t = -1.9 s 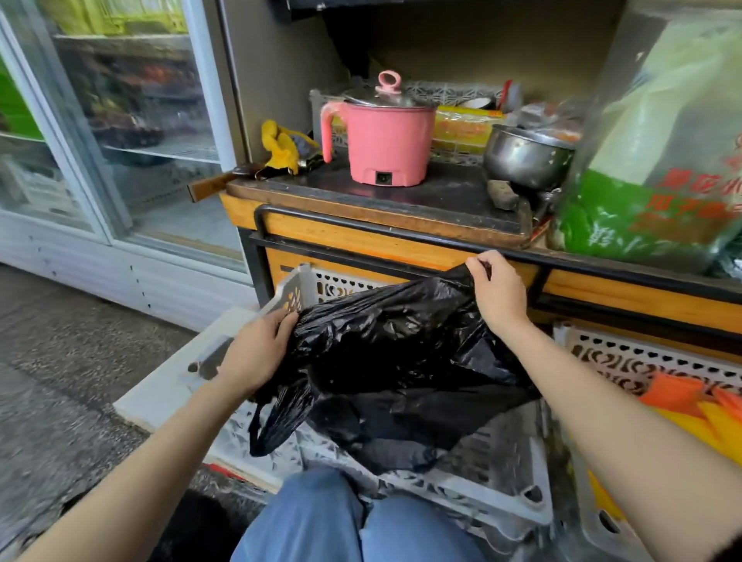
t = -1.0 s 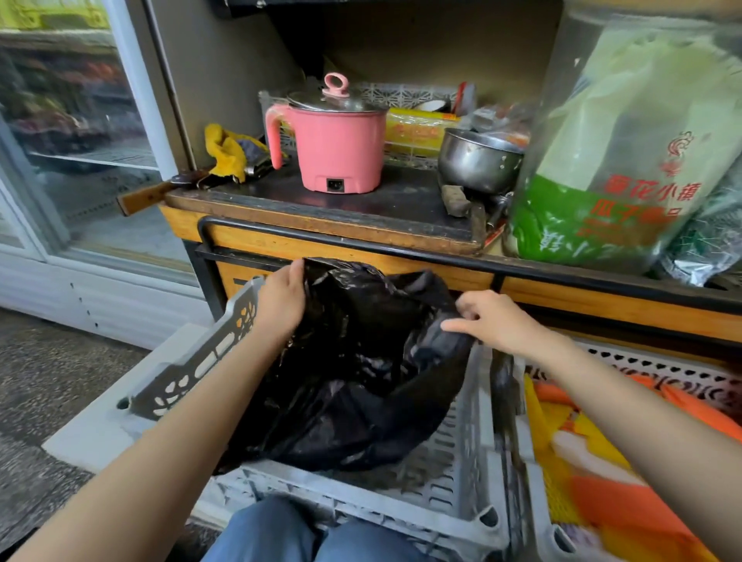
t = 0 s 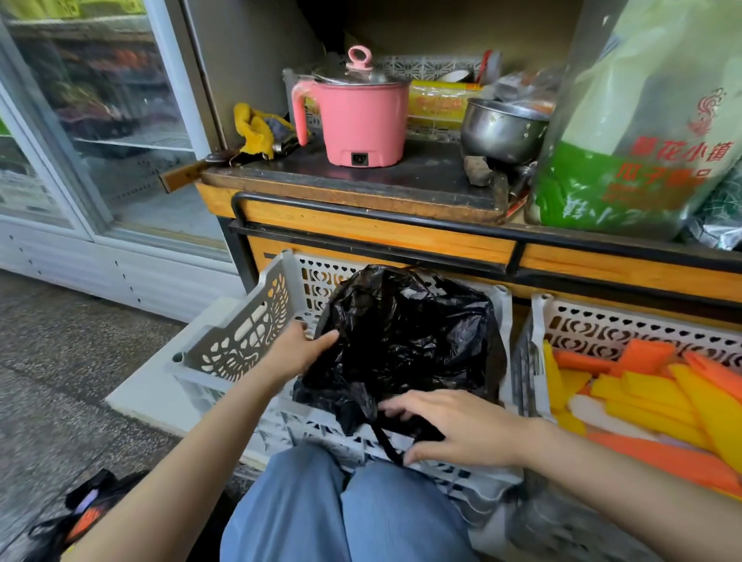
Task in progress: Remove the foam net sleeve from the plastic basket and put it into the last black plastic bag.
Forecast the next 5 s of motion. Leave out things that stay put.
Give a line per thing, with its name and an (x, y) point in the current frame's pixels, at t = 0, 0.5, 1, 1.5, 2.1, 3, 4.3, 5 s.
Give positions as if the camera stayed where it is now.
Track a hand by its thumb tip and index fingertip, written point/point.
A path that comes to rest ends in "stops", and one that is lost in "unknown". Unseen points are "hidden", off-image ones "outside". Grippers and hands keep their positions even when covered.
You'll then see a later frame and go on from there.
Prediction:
black plastic bag: (400, 348) (399, 357) (399, 360) (399, 360) (399, 360) (399, 360) (399, 360) (388, 358)
yellow and orange foam net sleeves: hidden (680, 473) (680, 473) (682, 465) (693, 392) (668, 410) (352, 320) (411, 338)
yellow, orange and purple foam net sleeves: hidden hidden hidden hidden outside outside (401, 379) (401, 379)
left hand: (338, 330)/(322, 334) (320, 324)/(304, 322) (627, 404)/(617, 377) (659, 471)/(641, 436) (655, 372)/(646, 377) (665, 403)/(650, 386) (358, 315)/(350, 296) (310, 355)/(279, 341)
right hand: (397, 456)/(373, 401) (457, 450)/(436, 431) (679, 460)/(683, 416) (708, 453)/(738, 407) (716, 416)/(735, 384) outside (383, 312)/(389, 293) (412, 332)/(420, 319)

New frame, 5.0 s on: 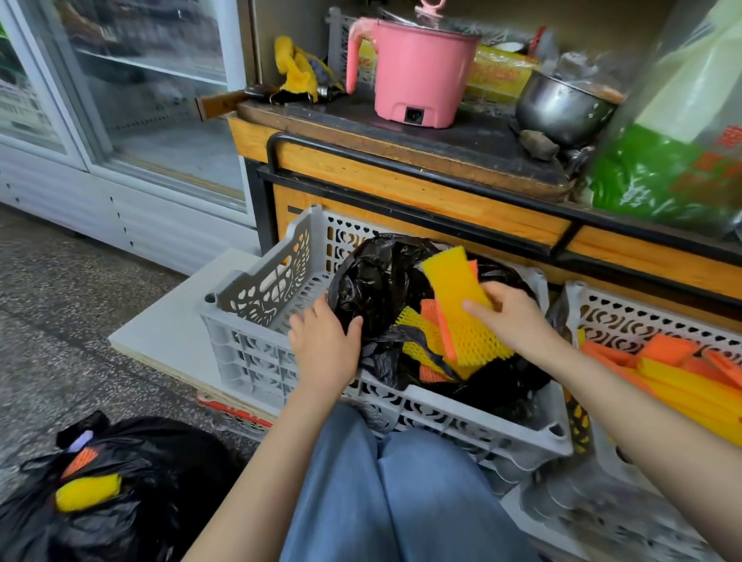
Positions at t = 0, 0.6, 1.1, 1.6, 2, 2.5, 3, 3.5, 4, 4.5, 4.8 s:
black plastic bag: (423, 324) (420, 325) (442, 324) stops
yellow and orange foam net sleeves: (464, 304) (450, 279) hidden hidden hidden hidden hidden hidden hidden hidden hidden
bunch of yellow and orange foam net sleeves: hidden hidden (694, 389) (694, 389) (684, 399) (699, 380) (719, 372) (719, 388) (688, 357) outside outside
left hand: (355, 310)/(319, 293) (346, 291)/(343, 296) (411, 273)/(413, 265) (654, 374)/(662, 349) (615, 388)/(626, 366) (686, 361)/(681, 360) (689, 352)/(694, 356) (723, 402)/(700, 363) (707, 374)/(655, 349) outside/(715, 331) outside/(696, 336)
right hand: (462, 299)/(466, 287) (454, 277)/(465, 260) (503, 300)/(488, 292) (720, 427)/(734, 390) (703, 466)/(707, 404) (725, 417)/(720, 392) (730, 400)/outside (737, 393)/outside (672, 433)/(669, 389) outside outside

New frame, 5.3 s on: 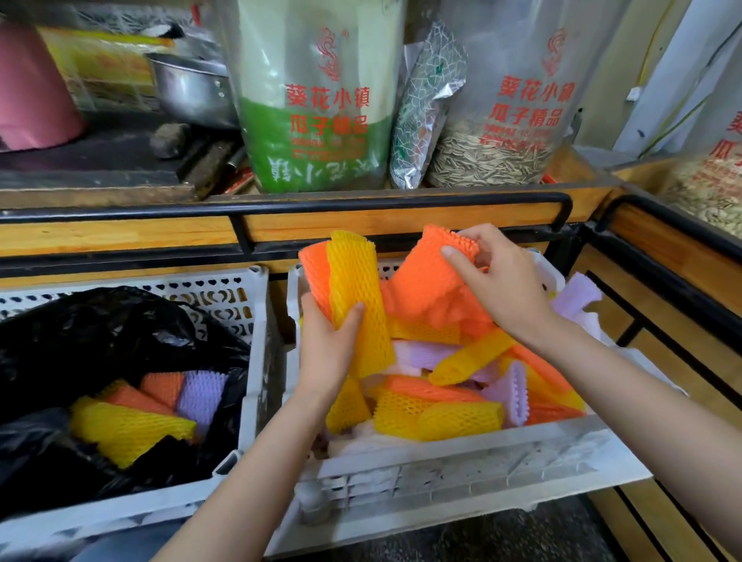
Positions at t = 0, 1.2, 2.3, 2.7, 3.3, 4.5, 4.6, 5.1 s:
black plastic bag: (116, 394) (116, 394) (91, 404) (59, 411) (77, 402) stops
bunch of yellow and orange foam net sleeves: (350, 301) outside (61, 340) outside (44, 441) stops
bunch of orange foam net sleeves: (435, 278) hidden (56, 411) stops
bunch of orange, white and purple foam net sleeves: hidden (290, 341) (290, 341) (290, 341) (290, 341) (414, 292) (414, 289) (393, 271)
left hand: (355, 298)/(328, 284) outside outside outside outside (380, 315)/(384, 298) (380, 310)/(383, 303) (352, 280)/(361, 291)
right hand: (438, 247)/(449, 240) outside (22, 358)/(67, 317) (13, 424)/outside (63, 382)/(42, 372) (435, 293)/(431, 279) (434, 285)/(432, 275) (421, 274)/(415, 271)

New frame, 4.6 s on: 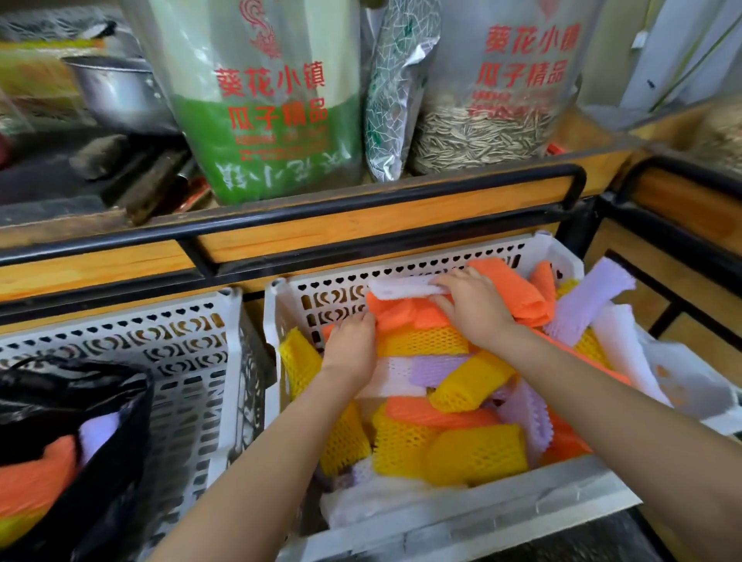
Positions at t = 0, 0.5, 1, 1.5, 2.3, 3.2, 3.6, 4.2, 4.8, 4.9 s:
bunch of orange, white and purple foam net sleeves: (406, 301) (368, 296) (333, 345) (323, 360) (340, 349) (376, 373) (380, 372) (358, 367) (51, 411) outside
left hand: (373, 323)/(376, 314) (330, 301)/(343, 310) (357, 344)/(331, 321) (351, 353)/(308, 332) (362, 342)/(338, 321) (405, 374)/(361, 321) (399, 369)/(354, 323) (369, 343)/(318, 316) (94, 374)/(91, 363) (11, 400)/outside
right hand: (432, 289)/(429, 276) (411, 285)/(404, 282) (409, 324)/(422, 282) (452, 303)/(460, 276) (370, 366)/(362, 352) (388, 315)/(378, 302) (489, 368)/(503, 317) (565, 332)/(578, 341) (97, 436)/(132, 349) (17, 473)/(36, 358)

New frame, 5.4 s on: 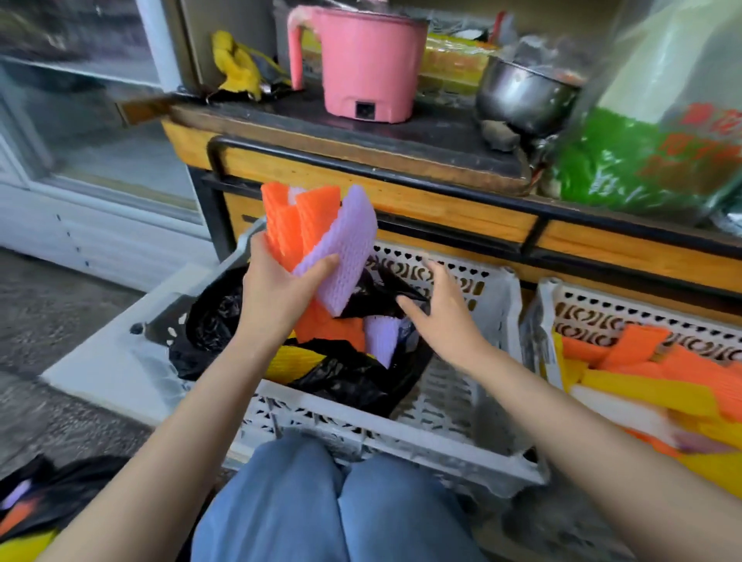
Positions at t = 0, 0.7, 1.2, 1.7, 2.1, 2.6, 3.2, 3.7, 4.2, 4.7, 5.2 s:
black plastic bag: (307, 336) (354, 341) (355, 341) (409, 334) (417, 333) (410, 324) stops
bunch of orange, white and purple foam net sleeves: (321, 241) (361, 296) (341, 316) (440, 295) (451, 352) (442, 359) stops
bunch of white, yellow, orange and purple foam net sleeves: hidden hidden hidden hidden (623, 418) (623, 418) (665, 450) (709, 392) (683, 395) (644, 373) (679, 375)
left hand: (332, 258)/(292, 237) (359, 315)/(329, 273) (338, 331)/(310, 283) (433, 309)/(404, 274) (460, 366)/(437, 317) (631, 365)/(634, 343) (599, 411)/(599, 397) (653, 355)/(650, 350) (687, 396)/(672, 383) (660, 387)/(637, 362) (664, 377)/(636, 354)
right hand: (399, 301)/(425, 264) (456, 361)/(464, 342) (430, 277)/(434, 286) (530, 245)/(515, 263) (565, 267)/(557, 262) (697, 452)/(684, 404) (732, 475)/(726, 457) outside (726, 390)/outside (709, 489)/(699, 439) outside/(737, 379)

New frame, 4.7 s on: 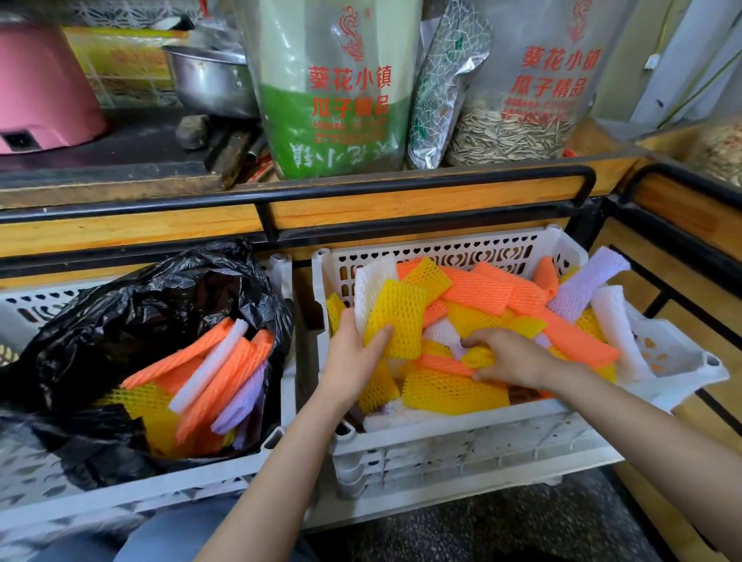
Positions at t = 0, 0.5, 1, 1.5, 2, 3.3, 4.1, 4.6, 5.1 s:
black plastic bag: (151, 359) (151, 359) (151, 359) (151, 359) (151, 359) (151, 359) (117, 387) (97, 396) (114, 382)
bunch of white, yellow, orange and purple foam net sleeves: (388, 311) (407, 303) (397, 324) (399, 329) (395, 297) (132, 350) (133, 355) (76, 381) (100, 375)
left hand: (388, 321)/(372, 306) (383, 313)/(366, 301) (390, 318)/(364, 299) (382, 315)/(365, 301) (381, 293)/(362, 277) (0, 424)/outside outside outside (248, 309)/(253, 295)
right hand: (467, 377)/(459, 339) (435, 303)/(437, 290) (421, 332)/(424, 292) (417, 331)/(410, 318) (403, 287)/(411, 257) (156, 364)/(152, 331) (155, 330)/(153, 312) (118, 383)/(92, 367) (390, 284)/(376, 271)

